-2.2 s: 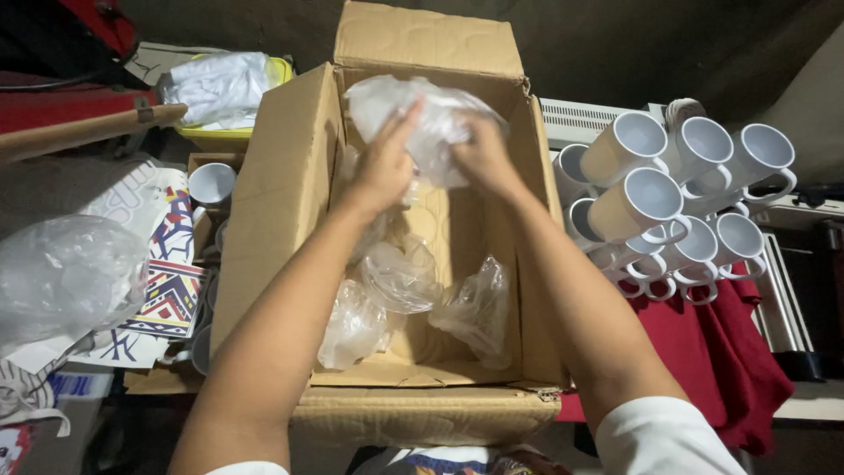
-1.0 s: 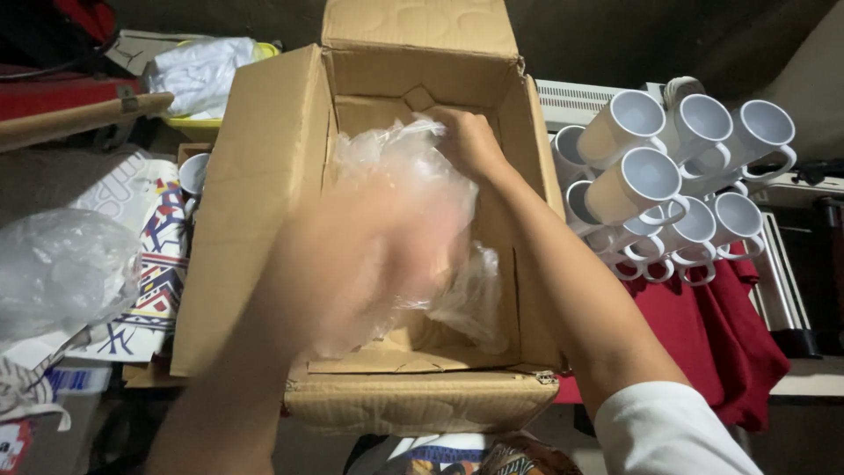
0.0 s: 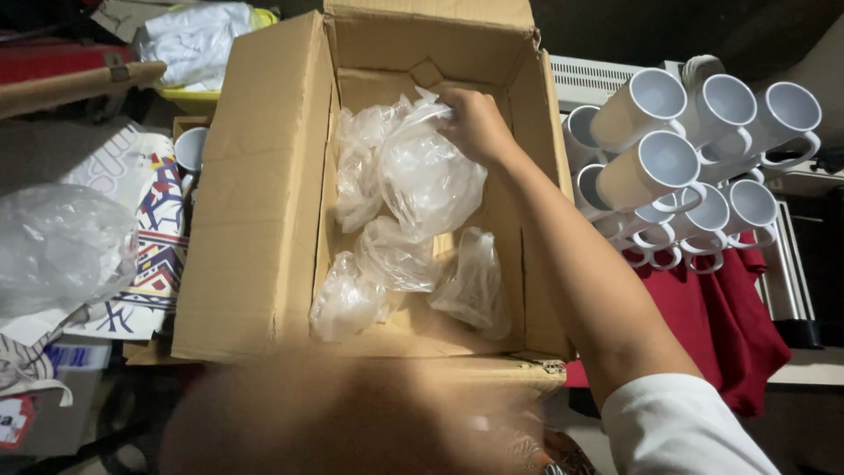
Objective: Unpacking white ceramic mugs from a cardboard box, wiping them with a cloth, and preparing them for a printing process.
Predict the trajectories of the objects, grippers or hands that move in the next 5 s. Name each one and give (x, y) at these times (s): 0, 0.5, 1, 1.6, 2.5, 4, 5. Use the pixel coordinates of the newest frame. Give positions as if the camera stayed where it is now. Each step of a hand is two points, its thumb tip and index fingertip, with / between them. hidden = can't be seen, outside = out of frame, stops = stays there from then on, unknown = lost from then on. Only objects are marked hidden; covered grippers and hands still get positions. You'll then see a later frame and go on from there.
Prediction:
clear plastic bag stuffed with wrappers: (429, 174) (430, 109) (431, 110) (433, 132) (468, 129) (428, 125) (445, 108)
crumpled clear plastic wrapper: (398, 256) (398, 256) (417, 215) (414, 97) hidden hidden hidden
crumpled clear plastic wrapper: (472, 282) (472, 282) (472, 282) (472, 282) (472, 282) (436, 219) (429, 148)
left hand: (502, 216)/(520, 171) (389, 108)/(406, 98) (367, 103)/(387, 86) (397, 110)/(393, 94) (425, 146)/(457, 105) (379, 114)/(383, 84) (401, 117)/(415, 95)
right hand: (439, 126)/(437, 107) (405, 171)/(404, 155) (421, 179)/(400, 179) (411, 122)/(428, 43) (423, 144)/(417, 136) (457, 190)/(416, 188) (427, 144)/(412, 132)

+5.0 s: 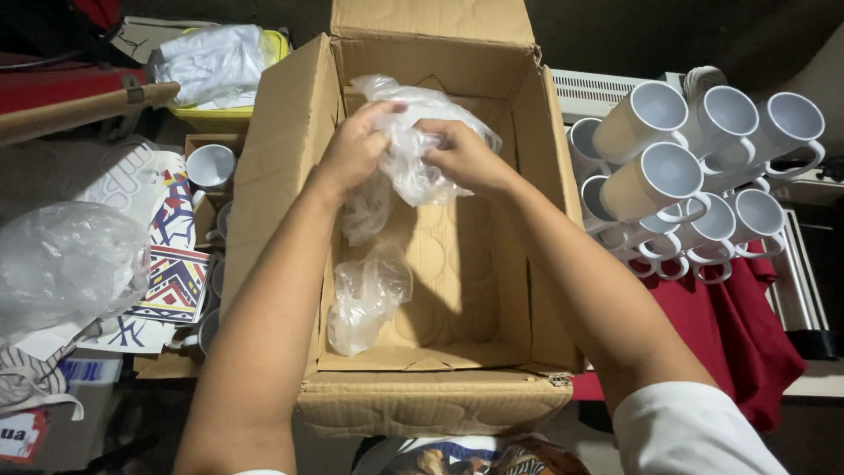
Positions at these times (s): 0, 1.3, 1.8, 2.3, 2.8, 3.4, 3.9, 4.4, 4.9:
clear plastic bag stuffed with wrappers: (435, 121) (459, 129) (383, 149) (392, 148) (395, 151) (410, 154) (399, 142) (410, 178) (417, 169)
crumpled clear plastic wrapper: (367, 301) (367, 301) (367, 301) (352, 304) (372, 317) (432, 141) (423, 113) (383, 99) (415, 118)
left hand: (392, 133)/(405, 110) (399, 129)/(411, 102) (350, 116)/(362, 81) (337, 107)/(338, 64) (346, 115)/(351, 73) (387, 101)/(379, 78) (355, 95)/(365, 93) (374, 125)/(381, 115) (384, 127)/(411, 83)
right hand: (419, 157)/(404, 146) (407, 150)/(406, 137) (351, 272)/(349, 243) (351, 325)/(364, 303) (382, 308)/(375, 303) (438, 117)/(425, 108) (480, 70)/(469, 58) (412, 138)/(385, 102) (431, 122)/(411, 107)

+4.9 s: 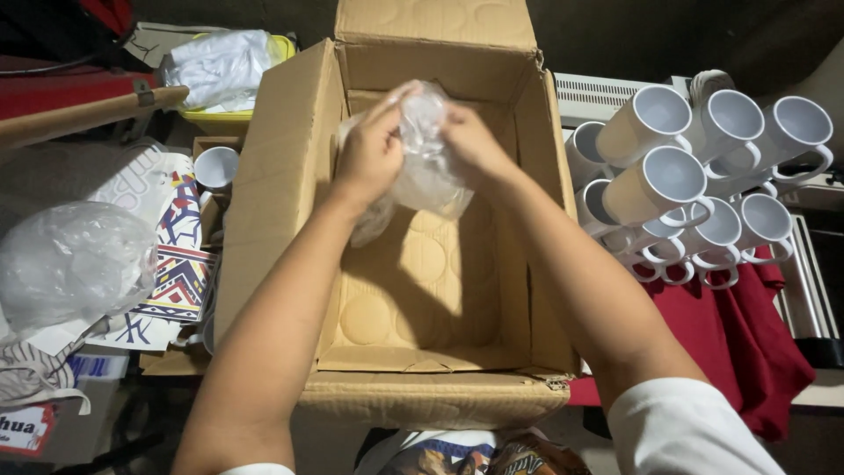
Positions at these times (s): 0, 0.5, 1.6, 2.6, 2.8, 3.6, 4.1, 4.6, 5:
clear plastic bag stuffed with wrappers: (425, 172) (424, 126) (432, 145) (405, 141) (423, 153) (388, 94) (395, 99) (400, 110) (405, 144)
crumpled clear plastic wrapper: (372, 222) (372, 222) (372, 222) (372, 222) (372, 222) (372, 222) (375, 229) (412, 255) (401, 258)
left hand: (393, 131)/(419, 87) (434, 160)/(467, 129) (381, 137)/(401, 94) (383, 132)/(393, 84) (376, 133)/(389, 81) (311, 105)/(272, 54) (324, 108)/(291, 55) (329, 109)/(304, 52) (344, 120)/(338, 61)
right hand: (438, 126)/(419, 111) (450, 118)/(442, 129) (416, 167)/(404, 130) (424, 157)/(413, 117) (423, 184)/(414, 159) (389, 245)/(401, 243) (391, 237)/(398, 224) (390, 234)/(394, 229) (402, 238)/(385, 238)

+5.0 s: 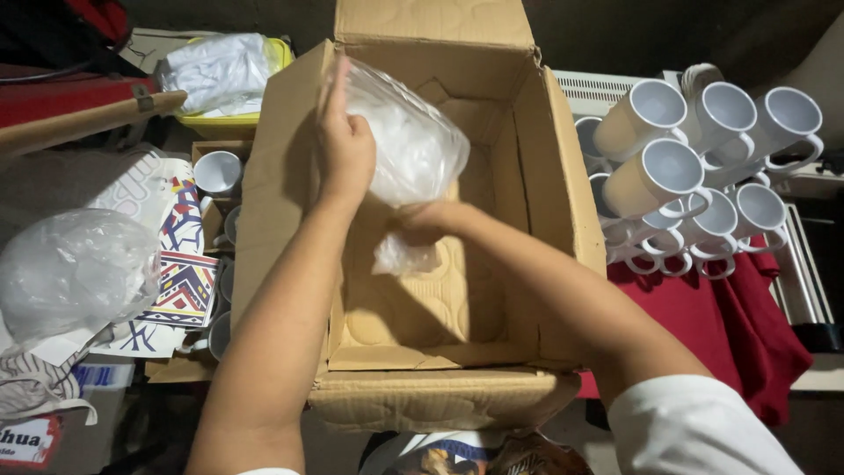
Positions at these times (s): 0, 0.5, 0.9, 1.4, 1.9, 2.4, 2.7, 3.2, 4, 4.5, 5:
clear plastic bag stuffed with wrappers: (409, 139) (414, 174) (393, 138) (420, 136) (381, 95) (381, 90) (382, 77) (385, 81) (385, 131) (414, 150) (413, 123)
crumpled clear plastic wrapper: (405, 253) (425, 130) hidden hidden hidden hidden hidden hidden hidden hidden hidden
crumpled clear plastic wrapper: (397, 167) (397, 167) (397, 167) (397, 167) (397, 167) (397, 167) (380, 160) (382, 182) (446, 148) (425, 129) hidden
left hand: (348, 115)/(342, 55) (391, 142)/(412, 88) (412, 158)/(445, 120) (371, 125)/(395, 76) (315, 99)/(301, 39) (318, 95)/(291, 38) (315, 93)/(283, 34) (319, 95)/(296, 30) (443, 144)/(418, 105) (375, 138)/(393, 79) (436, 168)/(477, 138)
right hand: (404, 235)/(387, 235) (423, 142)/(408, 129) (410, 153)/(402, 134) (396, 164)/(382, 142) (425, 103)/(423, 80) (406, 135)/(399, 121) (412, 144)/(404, 132) (380, 180)/(388, 175) (441, 90)/(431, 95) (436, 123)/(425, 110) (452, 115)/(445, 122)

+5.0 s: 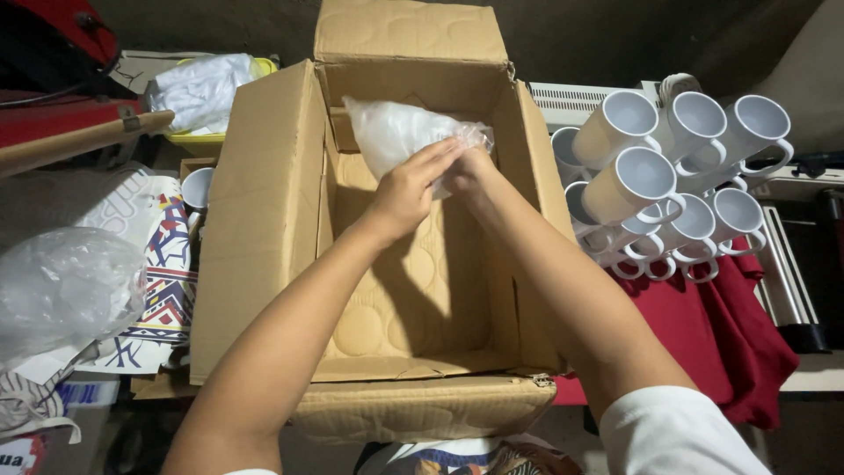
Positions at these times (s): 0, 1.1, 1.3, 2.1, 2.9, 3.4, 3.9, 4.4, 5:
clear plastic bag stuffed with wrappers: (406, 139) (399, 176) (393, 221) (452, 230) (442, 239) (471, 211) (706, 327) outside outside
shallow cardboard tray: (414, 256) (414, 256) (414, 256) (426, 250) (415, 245) (417, 216) (599, 296) outside outside
left hand: (427, 178)/(464, 148) (393, 158)/(420, 140) (370, 157)/(385, 134) (378, 194)/(354, 152) (329, 216)/(332, 213) (271, 156)/(259, 149) (479, 161)/(446, 186) (790, 344)/(758, 342) outside
right hand: (443, 130)/(437, 136) (405, 192)/(398, 188) (398, 214)/(405, 202) (473, 171)/(503, 144) (495, 199)/(499, 201) (591, 157)/(597, 151) outside outside outside

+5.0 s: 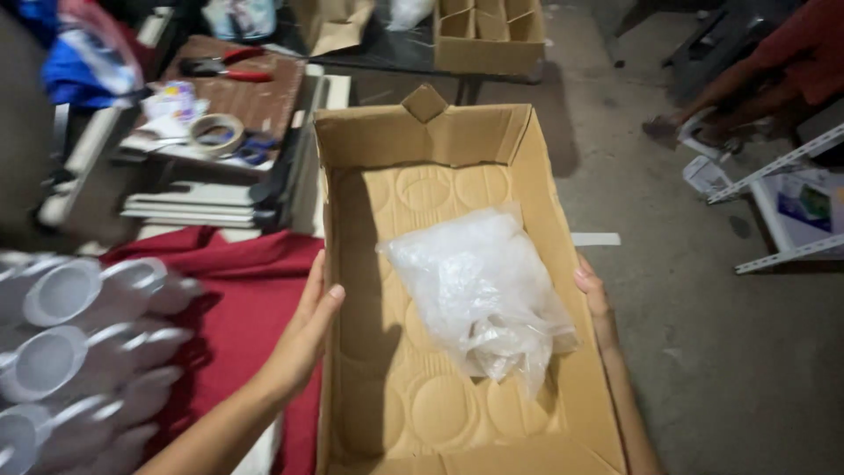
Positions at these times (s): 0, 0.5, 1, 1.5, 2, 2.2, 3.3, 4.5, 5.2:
clear plastic bag stuffed with wrappers: (477, 293) (497, 166) (510, 82) (567, 54) (580, 84) (583, 81) (594, 31) outside outside
shallow cardboard tray: (442, 310) (467, 179) (488, 90) (542, 63) (557, 91) (560, 86) (579, 49) stops
clear plastic bag stuffed with wrappers: (409, 11) (409, 11) (409, 11) (409, 11) (409, 11) (409, 11) (409, 11) (464, 120) (435, 109)
left hand: (337, 289)/(324, 252) (385, 139)/(380, 133) (418, 35)/(419, 35) (479, 25)/(474, 23) (496, 61)/(488, 61) (492, 58)/(490, 60) (571, 55)/(586, 15) (482, 61)/(474, 62) (486, 57)/(484, 51)
right hand: (579, 272)/(554, 243) (577, 153)/(563, 141) (583, 81)/(575, 75) (635, 43)/(624, 40) (646, 73)/(635, 71) (656, 73)/(643, 73) (630, 19)/outside outside (472, 13)/(460, 9)

